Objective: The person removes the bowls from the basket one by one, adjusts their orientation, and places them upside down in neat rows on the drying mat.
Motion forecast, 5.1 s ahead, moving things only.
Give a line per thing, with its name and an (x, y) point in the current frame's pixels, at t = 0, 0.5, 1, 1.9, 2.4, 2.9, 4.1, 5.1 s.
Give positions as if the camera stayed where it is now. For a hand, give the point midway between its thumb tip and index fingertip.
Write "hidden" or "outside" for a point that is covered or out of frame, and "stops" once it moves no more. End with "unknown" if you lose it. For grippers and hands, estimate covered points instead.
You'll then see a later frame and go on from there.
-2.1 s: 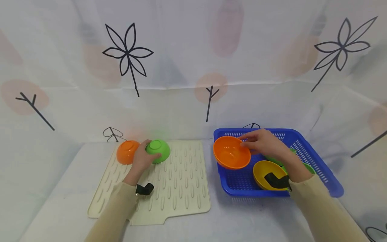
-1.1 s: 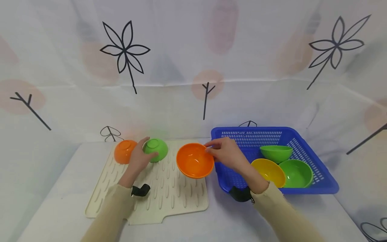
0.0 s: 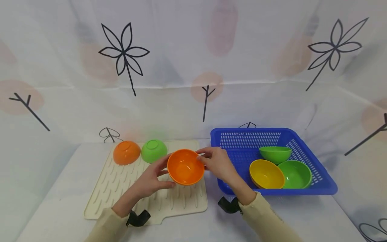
orange plastic bowl: (186, 167) (184, 166) (183, 160) (184, 157) (181, 156) (180, 154) (182, 161) (178, 157)
left hand: (182, 169) (182, 168) (179, 162) (177, 159) (175, 159) (176, 161) (179, 160) (178, 157)
right hand: (202, 156) (201, 156) (202, 153) (203, 154) (204, 153) (203, 144) (196, 157) (191, 156)

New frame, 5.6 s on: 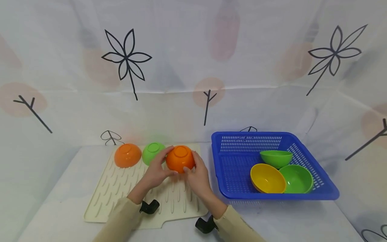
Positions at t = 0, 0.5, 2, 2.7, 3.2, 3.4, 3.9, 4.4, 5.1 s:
left hand: (181, 159) (183, 156) (184, 152) (167, 145) (136, 147) (133, 149) (133, 152) stops
right hand: (194, 159) (195, 155) (193, 152) (194, 153) (193, 153) (191, 152) (193, 148) (254, 146) (270, 152)

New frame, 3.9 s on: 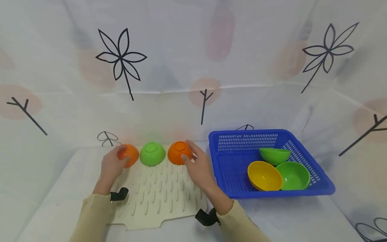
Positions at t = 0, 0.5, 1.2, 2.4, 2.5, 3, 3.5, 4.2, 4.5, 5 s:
yellow plastic bowl: (265, 176) (265, 176) (265, 176) (263, 177) (261, 176) (252, 160) (238, 156) (205, 174) (195, 177) (191, 174)
left hand: (130, 153) (130, 154) (130, 154) (131, 152) (131, 153) (132, 152) (146, 150) (183, 168) (188, 175) (188, 173)
right hand: (190, 148) (251, 144) (267, 150) (268, 167) (268, 166) (264, 151) (253, 149) (221, 164) (213, 167) (209, 166)

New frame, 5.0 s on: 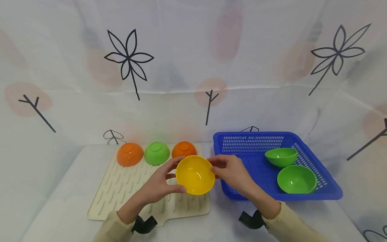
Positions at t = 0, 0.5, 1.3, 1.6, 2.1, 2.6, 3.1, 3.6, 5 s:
yellow plastic bowl: (195, 175) (191, 173) (186, 168) (186, 167) (185, 167) (185, 170) (185, 172) (183, 172) (145, 178)
left hand: (193, 173) (187, 172) (182, 169) (185, 172) (186, 176) (183, 168) (184, 172) (182, 172) (149, 177)
right hand: (214, 167) (212, 166) (207, 164) (206, 163) (205, 165) (204, 167) (203, 169) (198, 171) (163, 182)

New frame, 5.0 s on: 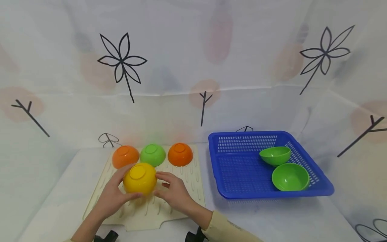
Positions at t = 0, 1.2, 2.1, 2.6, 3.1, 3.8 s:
yellow plastic bowl: (140, 179) (119, 187) stops
left hand: (144, 179) (124, 184) stops
right hand: (159, 183) (135, 193) (146, 188) (193, 169) (263, 154) (290, 156)

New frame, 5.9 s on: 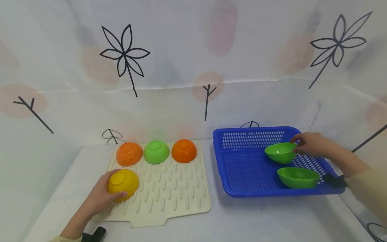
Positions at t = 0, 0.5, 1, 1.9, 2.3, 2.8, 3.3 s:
green plastic bowl: (281, 153) hidden hidden (259, 161) (246, 169) (228, 172) (207, 174)
left hand: (128, 182) (128, 181) (127, 181) (126, 179) (132, 172) (162, 172) (184, 174)

